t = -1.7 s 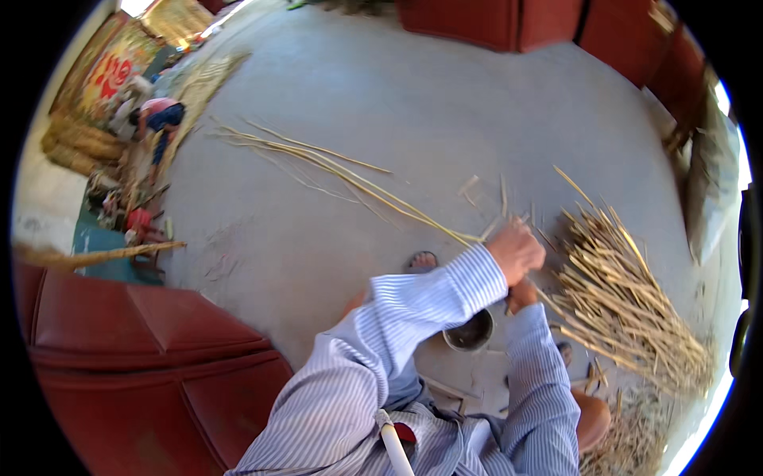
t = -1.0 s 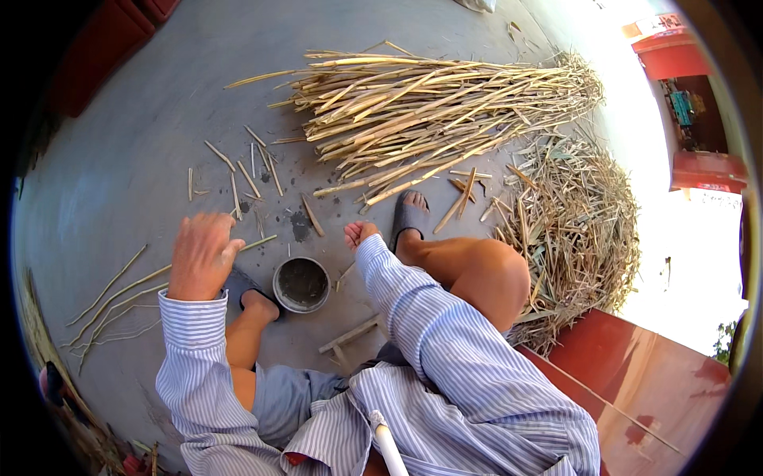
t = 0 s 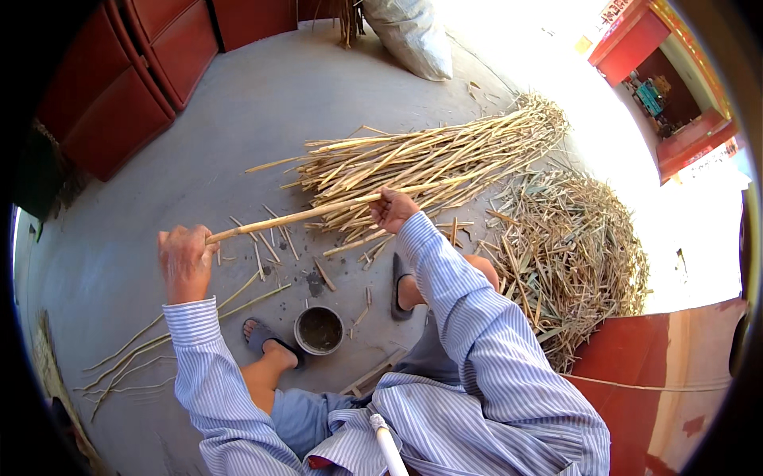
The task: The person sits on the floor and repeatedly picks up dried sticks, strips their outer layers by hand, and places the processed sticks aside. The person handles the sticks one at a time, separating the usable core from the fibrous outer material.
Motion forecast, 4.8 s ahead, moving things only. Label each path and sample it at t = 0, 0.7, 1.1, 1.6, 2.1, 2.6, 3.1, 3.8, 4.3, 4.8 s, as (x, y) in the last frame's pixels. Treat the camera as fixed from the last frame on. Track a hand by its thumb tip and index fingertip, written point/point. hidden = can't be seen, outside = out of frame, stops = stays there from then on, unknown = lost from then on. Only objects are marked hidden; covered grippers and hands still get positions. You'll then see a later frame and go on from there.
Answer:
long dried reed stalk: (364, 199) (313, 203) (302, 201) (283, 197) (292, 204) (288, 208) (297, 186) (292, 180) (298, 177) (311, 181)
left hand: (212, 245)/(204, 241) (240, 229)/(230, 221) (287, 208)/(270, 211) (266, 207)/(248, 208) (201, 233)/(182, 233) (183, 239)/(165, 236) (225, 208)/(211, 214) (223, 216)/(202, 220) (219, 210)/(202, 212) (247, 224)/(231, 211)
right hand: (382, 186)/(377, 192) (422, 168)/(415, 174) (379, 171)/(372, 176) (439, 164)/(428, 163) (442, 174)/(435, 183) (428, 175)/(425, 188) (420, 159)/(415, 167) (405, 151)/(400, 159) (460, 165)/(451, 166) (392, 148)/(378, 150)

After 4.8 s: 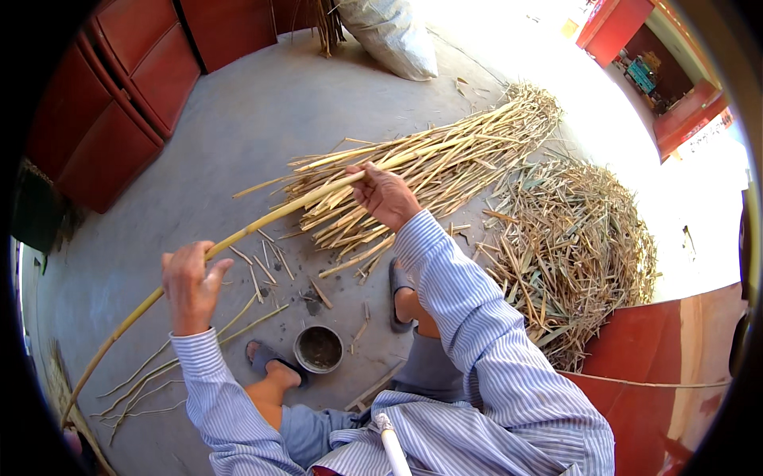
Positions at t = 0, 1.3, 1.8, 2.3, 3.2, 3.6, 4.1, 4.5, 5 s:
long dried reed stalk: (286, 209) (224, 269) (202, 286) (242, 252) (274, 234) (274, 226) (253, 237) (267, 227) (270, 224)
left hand: (227, 261)/(209, 250) (228, 271)/(219, 269) (226, 262)/(225, 262) (246, 262)/(236, 260) (254, 254)/(246, 254) (250, 251)/(238, 250) (210, 275)/(201, 274) (242, 256)/(232, 256) (241, 245)/(234, 250)
right hand: (370, 163)/(357, 167) (397, 143)/(390, 142) (370, 154)/(361, 154) (308, 195)/(302, 198) (345, 178)/(338, 174) (330, 180)/(330, 185) (375, 153)/(373, 160) (360, 157)/(358, 164) (331, 176)/(326, 172)

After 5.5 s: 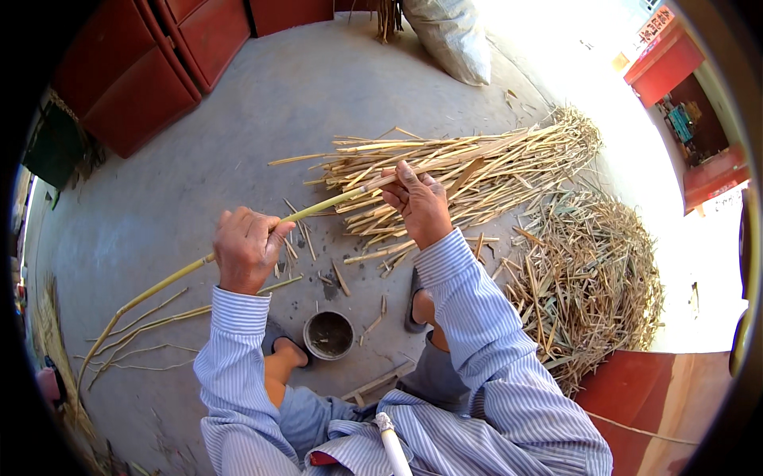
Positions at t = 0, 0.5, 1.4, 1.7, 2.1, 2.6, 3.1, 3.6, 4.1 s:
long dried reed stalk: (308, 212) (310, 205) (311, 202) (325, 208) (319, 216) (317, 208) (324, 213) (317, 201) (326, 214)
left hand: (293, 226)/(273, 227) (273, 225)/(259, 226) (274, 225)/(261, 223) (318, 219)/(306, 214) (292, 228)/(283, 229) (289, 222)/(279, 221) (297, 230)/(286, 228) (290, 217)/(276, 213) (324, 225)/(313, 219)
right hand: (404, 163)/(397, 169) (426, 151)/(416, 145) (449, 148)/(440, 153) (394, 168)/(387, 170) (476, 143)/(466, 147) (452, 150)/(446, 157) (448, 157)/(441, 150) (450, 152)/(442, 161) (419, 158)/(412, 165)

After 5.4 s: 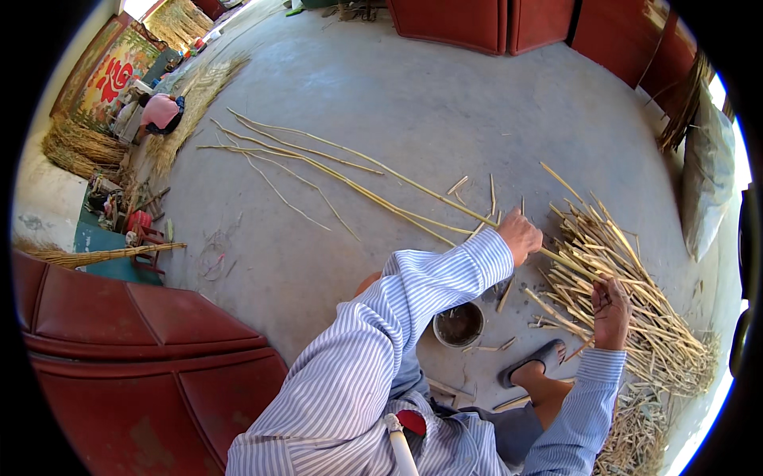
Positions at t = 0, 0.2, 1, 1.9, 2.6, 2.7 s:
long dried reed stalk: (429, 193) (419, 201) (386, 205) stops
strip of dry reed husk: hidden hidden (626, 308) (597, 397) hidden hidden
left hand: (527, 252)/(526, 244) (513, 239)/(515, 237) (493, 242)/(492, 228) (505, 261)/(510, 249) (515, 271)/(521, 258) (516, 270)/(521, 257)
right hand: (615, 281)/(610, 275) (592, 263)/(585, 260) (581, 311)/(590, 310) (581, 404)/(583, 404) (643, 329)/(638, 326) (647, 332)/(642, 330)

